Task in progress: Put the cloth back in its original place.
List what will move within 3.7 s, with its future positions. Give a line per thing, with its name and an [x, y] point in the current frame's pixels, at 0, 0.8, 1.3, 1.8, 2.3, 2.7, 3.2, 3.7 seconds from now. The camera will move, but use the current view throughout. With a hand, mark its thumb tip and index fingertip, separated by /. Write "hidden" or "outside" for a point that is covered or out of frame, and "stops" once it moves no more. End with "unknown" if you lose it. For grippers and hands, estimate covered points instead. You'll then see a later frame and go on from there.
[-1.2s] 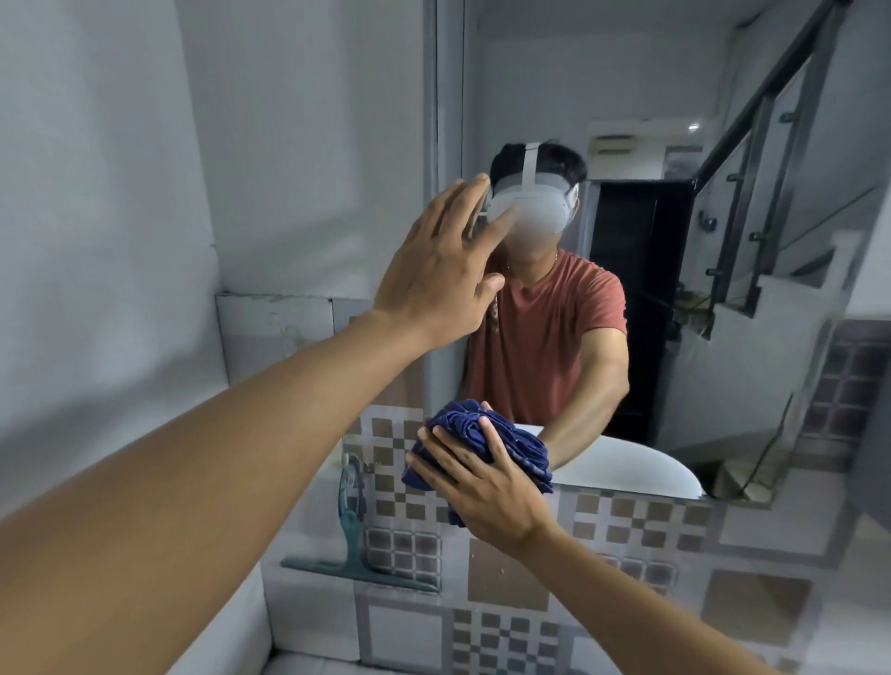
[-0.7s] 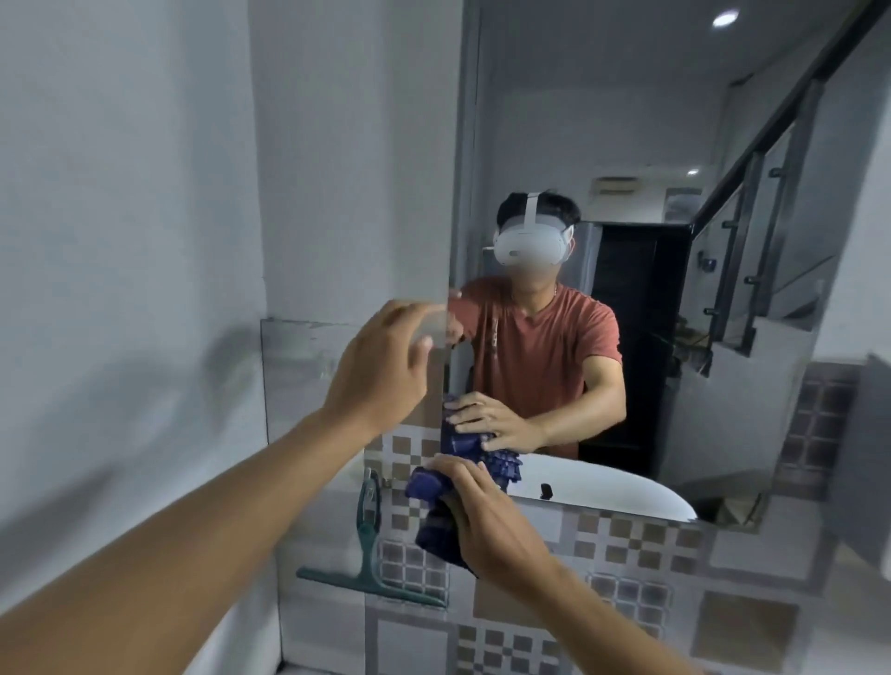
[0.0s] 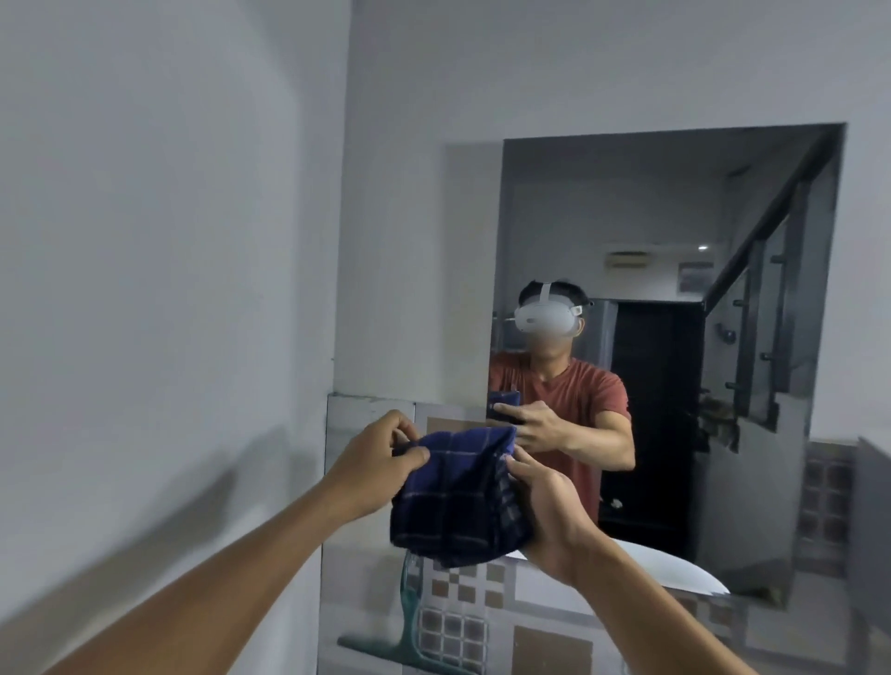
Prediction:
dark blue plaid cloth: [457, 495] [395, 408] [385, 416] [379, 433] [383, 447] stops
left hand: [424, 446]/[417, 446] [375, 369]/[373, 367] [360, 375]/[361, 375] [357, 398]/[367, 392] [347, 413]/[362, 413] [360, 425]/[380, 405] [375, 427]/[377, 406] [370, 429]/[377, 397]
right hand: [506, 455]/[479, 434] [436, 384]/[416, 359] [424, 404]/[404, 374] [412, 413]/[404, 403] [407, 415]/[392, 402] [395, 423]/[380, 410] [395, 433]/[384, 404] [402, 433]/[386, 402]

